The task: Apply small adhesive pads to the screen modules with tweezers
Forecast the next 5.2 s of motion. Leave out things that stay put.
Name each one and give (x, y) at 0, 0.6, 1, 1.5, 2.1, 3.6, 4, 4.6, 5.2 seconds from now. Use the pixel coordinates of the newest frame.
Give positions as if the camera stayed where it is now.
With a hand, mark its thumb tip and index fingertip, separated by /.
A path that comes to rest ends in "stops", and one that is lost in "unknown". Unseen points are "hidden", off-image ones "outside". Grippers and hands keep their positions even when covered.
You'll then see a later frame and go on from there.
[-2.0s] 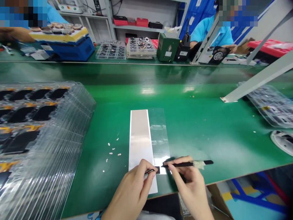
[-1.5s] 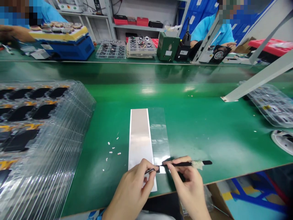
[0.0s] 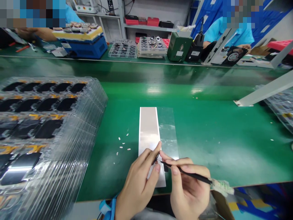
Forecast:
black tweezers with taped handle: (201, 178) (201, 180) (200, 182) (203, 187) (203, 186) (167, 92) (164, 100) (152, 136) (128, 170)
small screen module: (156, 159) (155, 159) (155, 160) (155, 162) (154, 165) (139, 90) stops
small screen module: hidden hidden hidden hidden hidden outside outside (103, 209) (117, 160)
left hand: (157, 163)/(161, 141) (156, 161)/(161, 141) (156, 163)/(161, 142) (156, 162)/(162, 142) (158, 165)/(166, 150) outside outside (94, 207)/(106, 207) (127, 153)/(131, 153)
right hand: (176, 166)/(182, 171) (176, 166)/(182, 172) (172, 166)/(179, 172) (174, 170)/(180, 176) (177, 169)/(184, 176) (163, 95)/(164, 100) unknown

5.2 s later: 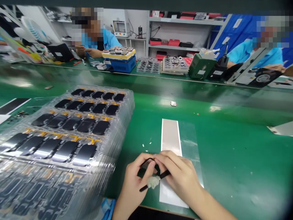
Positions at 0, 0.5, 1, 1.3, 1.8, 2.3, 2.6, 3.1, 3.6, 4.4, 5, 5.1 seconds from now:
black tweezers with taped handle: (158, 178) (156, 170) (162, 149) (155, 147) (163, 144) (165, 153) (166, 155) (165, 155) (177, 139) (196, 155) (220, 175) (219, 176)
small screen module: (146, 166) (146, 165) (149, 170) (154, 174) (146, 162) (146, 160) (146, 160) (145, 160) (150, 163) (174, 180) (168, 168) (169, 168)
small gray adhesive pad: hidden hidden hidden hidden hidden hidden hidden hidden hidden (171, 154) (176, 164) (174, 163)
left hand: (155, 162)/(156, 162) (152, 162)/(155, 163) (156, 167)/(159, 169) (160, 174)/(161, 180) (149, 157)/(147, 161) (148, 158)/(147, 162) (146, 158)/(147, 161) (148, 158)/(147, 160) (152, 160)/(150, 164) (173, 180)/(180, 169) (170, 161)/(168, 161) (171, 163)/(169, 162)
right hand: (162, 161)/(154, 157) (158, 158)/(153, 159) (162, 152)/(155, 153) (157, 150)/(155, 153) (150, 155)/(153, 161) (149, 157)/(151, 163) (150, 156)/(151, 163) (151, 156)/(154, 164) (172, 144)/(167, 154) (181, 154)/(181, 155) (201, 168)/(203, 168) (198, 168)/(200, 168)

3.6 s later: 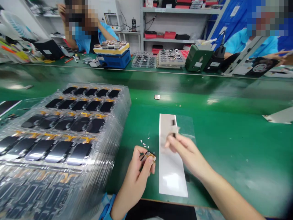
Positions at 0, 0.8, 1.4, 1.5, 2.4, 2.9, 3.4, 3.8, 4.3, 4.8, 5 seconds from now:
black tweezers with taped handle: (174, 133) (194, 148) (217, 165) (216, 166) (207, 166) (207, 165) (232, 170) (226, 184) (225, 184) (231, 189) (251, 196)
small screen module: (148, 158) (173, 173) (166, 162) (166, 162) (165, 161) (165, 162) (164, 163) (184, 178) (182, 178) (184, 175) (182, 174)
small gray adhesive pad: hidden (169, 148) (174, 158) (171, 157) (167, 161) (167, 162) (163, 163) hidden hidden hidden hidden
left hand: (150, 156)/(149, 159) (171, 173)/(179, 162) (168, 155)/(166, 155) (169, 156)/(167, 156) (162, 154)/(164, 157) (162, 155)/(164, 157) (167, 157)/(161, 158) (188, 179)/(188, 186) (187, 179)/(186, 187) (188, 178)/(190, 182) (189, 176)/(192, 176)
right hand: (169, 138)/(165, 148) (179, 148)/(179, 149) (198, 160)/(201, 160) (195, 160)/(198, 160) (188, 159)/(190, 161) (188, 159)/(190, 161) (206, 161)/(211, 161) (203, 181)/(203, 180) (202, 181)/(203, 182) (206, 183)/(208, 181) (219, 183)/(226, 184)

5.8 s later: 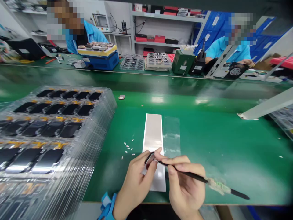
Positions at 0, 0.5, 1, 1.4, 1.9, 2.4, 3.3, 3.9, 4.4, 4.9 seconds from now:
black tweezers with taped handle: (201, 178) (193, 171) (192, 167) (190, 166) (190, 171) (192, 171) (163, 149) (171, 91) (168, 105) (162, 134)
small screen module: (150, 159) (150, 157) (151, 156) (151, 156) (150, 156) (151, 157) (145, 152) (150, 96) (143, 97) (143, 97)
small screen module: hidden hidden hidden hidden hidden hidden hidden hidden outside (117, 205)
left hand: (156, 160)/(163, 149) (154, 158)/(158, 142) (153, 158)/(158, 142) (153, 158)/(158, 143) (152, 159)/(157, 141) (152, 158)/(157, 141) (145, 151)/(146, 134) outside outside (113, 195)/(117, 192)
right hand: (172, 166)/(178, 169) (168, 162)/(173, 164) (169, 161)/(173, 163) (169, 160)/(172, 162) (167, 162)/(170, 164) (169, 162)/(173, 165) (154, 153)/(156, 156) (166, 97)/(170, 98) unknown

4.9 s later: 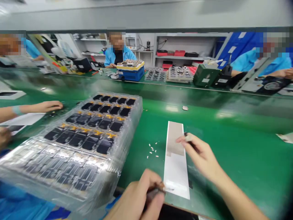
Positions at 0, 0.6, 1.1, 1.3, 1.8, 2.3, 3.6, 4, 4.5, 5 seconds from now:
black tweezers with taped handle: (190, 141) (168, 177) (165, 145) (163, 143) (176, 142) (179, 149) (178, 147) (195, 146) (191, 149) (210, 158)
small screen module: (155, 191) (155, 159) (151, 155) (151, 155) (157, 156) (160, 156) (159, 156) (174, 171) (179, 179) (167, 161)
small gray adhesive pad: hidden hidden hidden hidden hidden hidden hidden hidden (170, 153) (179, 158)
left hand: (153, 182)/(152, 182) (160, 158)/(162, 161) (153, 151)/(153, 156) (153, 151)/(153, 155) (160, 153)/(158, 155) (161, 153)/(160, 156) (163, 154)/(159, 155) (176, 174)/(179, 171) (178, 179)/(186, 172) (172, 158)/(172, 161)
right hand: (183, 142)/(179, 144) (166, 159)/(160, 158) (165, 148)/(163, 151) (161, 147)/(166, 148) (162, 150)/(164, 158) (163, 151)/(164, 158) (163, 148)/(165, 158) (190, 143)/(185, 149) (180, 147)/(181, 152) (196, 154)/(200, 156)

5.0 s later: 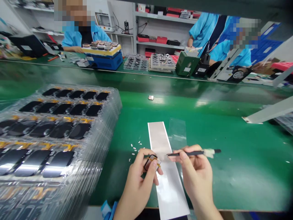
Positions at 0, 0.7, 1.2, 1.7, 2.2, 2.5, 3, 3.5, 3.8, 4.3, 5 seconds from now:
black tweezers with taped handle: (194, 153) (195, 164) (195, 164) (200, 163) (199, 160) (200, 154) (215, 181) (213, 179) (216, 179) (236, 185) (215, 175)
small screen module: (151, 162) (154, 162) (154, 162) (152, 163) (159, 167) (158, 162) (176, 176) (177, 178) (175, 176) (172, 173) (165, 161)
white sheet of gray adhesive pads: (165, 164) (165, 164) (165, 164) (165, 164) (164, 160) (156, 155) (154, 153) stops
small gray adhesive pad: (163, 157) (156, 163) (156, 163) (151, 163) hidden hidden hidden hidden hidden hidden hidden
left hand: (156, 158)/(156, 161) (151, 156)/(155, 158) (152, 157)/(156, 160) (157, 158)/(152, 160) (160, 166)/(162, 168) (160, 164)/(163, 162) (178, 178)/(181, 181) (180, 179)/(182, 184) (179, 177)/(180, 182) (178, 172)/(180, 178) (168, 161)/(174, 150)
right hand: (180, 151)/(184, 151) (175, 160)/(181, 162) (176, 159)/(181, 162) (183, 158)/(187, 157) (182, 160)/(182, 159) (189, 155)/(188, 157) (197, 180)/(198, 182) (196, 178)/(197, 181) (200, 178)/(202, 178) (208, 175)/(215, 178) (190, 165)/(197, 169)

